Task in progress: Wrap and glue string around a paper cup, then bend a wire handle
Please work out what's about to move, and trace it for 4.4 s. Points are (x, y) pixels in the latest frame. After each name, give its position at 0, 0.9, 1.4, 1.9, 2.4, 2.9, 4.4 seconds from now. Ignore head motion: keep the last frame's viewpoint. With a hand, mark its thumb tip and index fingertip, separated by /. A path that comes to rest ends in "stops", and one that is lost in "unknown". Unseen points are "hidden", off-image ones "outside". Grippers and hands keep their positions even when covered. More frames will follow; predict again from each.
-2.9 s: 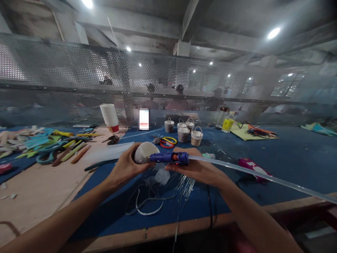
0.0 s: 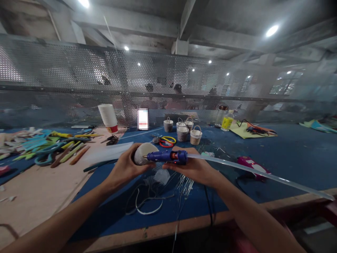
right hand: (165, 168)/(166, 161) (164, 169)/(168, 165) (165, 170)/(168, 165) (166, 170)/(172, 166) (168, 172)/(172, 167) (172, 170)/(170, 166) (165, 166)/(163, 156)

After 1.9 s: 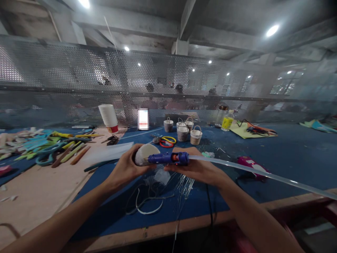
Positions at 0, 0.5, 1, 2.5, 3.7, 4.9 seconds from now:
right hand: (166, 170)/(172, 166) (168, 172)/(172, 167) (172, 170)/(170, 166) (166, 166)/(163, 156) (165, 166)/(162, 157) (166, 168)/(171, 165)

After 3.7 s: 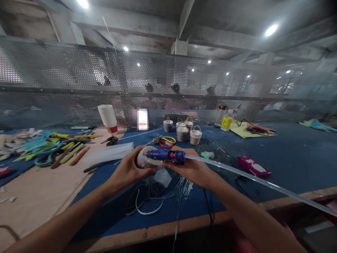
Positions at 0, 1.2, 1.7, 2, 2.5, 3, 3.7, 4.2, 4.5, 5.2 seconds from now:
blue hot glue gun: (166, 156) (167, 158) (167, 160) (167, 160) (167, 160) (167, 161) (167, 161) (168, 161) (171, 152) (168, 156)
left hand: (157, 167)/(153, 152) (155, 163)/(148, 149) (155, 164)/(149, 151) (155, 164)/(149, 151) (155, 165)/(149, 151) (154, 165)/(150, 152) (155, 165)/(150, 151) (155, 165)/(150, 151) (154, 162)/(148, 148) (153, 160)/(147, 148)
right hand: (164, 166)/(162, 157) (165, 168)/(170, 165) (165, 170)/(173, 168) (166, 170)/(173, 168) (165, 171)/(174, 168) (165, 172)/(173, 168) (165, 172)/(175, 169) (166, 170)/(173, 167) (168, 162)/(168, 157) (168, 165)/(167, 160)

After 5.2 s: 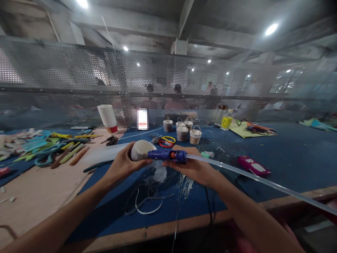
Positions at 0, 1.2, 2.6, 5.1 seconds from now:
right hand: (168, 165)/(166, 160) (168, 169)/(173, 166) (170, 168)/(172, 165) unknown

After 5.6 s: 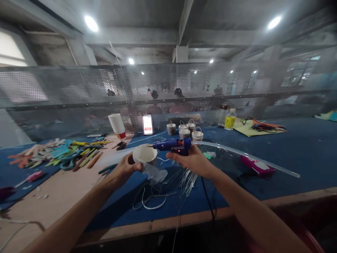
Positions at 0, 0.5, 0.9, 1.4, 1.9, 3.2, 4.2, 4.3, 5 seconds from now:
paper cup with white mesh wrap: (145, 157) (154, 159) (153, 159) (152, 158) (153, 157) (152, 155) (154, 157) (154, 157) (153, 160)
left hand: (144, 164)/(150, 151) (149, 162)/(158, 156) (147, 159)/(155, 153) (144, 157)/(151, 147) (147, 155)/(150, 146) (150, 156)/(154, 147) (153, 159)/(156, 150) (154, 160)/(156, 151) (151, 159)/(157, 153)

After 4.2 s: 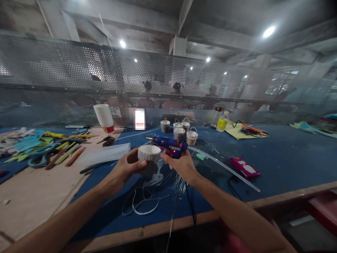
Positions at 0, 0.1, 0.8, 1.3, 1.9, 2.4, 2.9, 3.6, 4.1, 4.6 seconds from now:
paper cup with white mesh wrap: (149, 159) (149, 159) (147, 161) (147, 163) (144, 162) (144, 160) (140, 154) (133, 147) stops
blue hot glue gun: (171, 145) (171, 146) (172, 145) (168, 148) (168, 146) (168, 149) (164, 152) (163, 159) stops
left hand: (148, 161)/(150, 151) (149, 162)/(151, 151) (145, 160)/(151, 153) (146, 157)/(154, 155) (143, 156)/(149, 156) (144, 156)/(151, 153) (139, 155)/(147, 149) (135, 152)/(135, 138) (138, 154)/(132, 137) (138, 154)/(132, 138)
right hand: (161, 155)/(164, 155) (161, 155)/(164, 155) (162, 154)/(164, 153) (159, 157)/(160, 156) (161, 156)/(161, 156) (159, 159)/(159, 158) (157, 161)/(156, 163) (156, 165)/(160, 165) (158, 165)/(164, 167) (159, 165)/(161, 163)

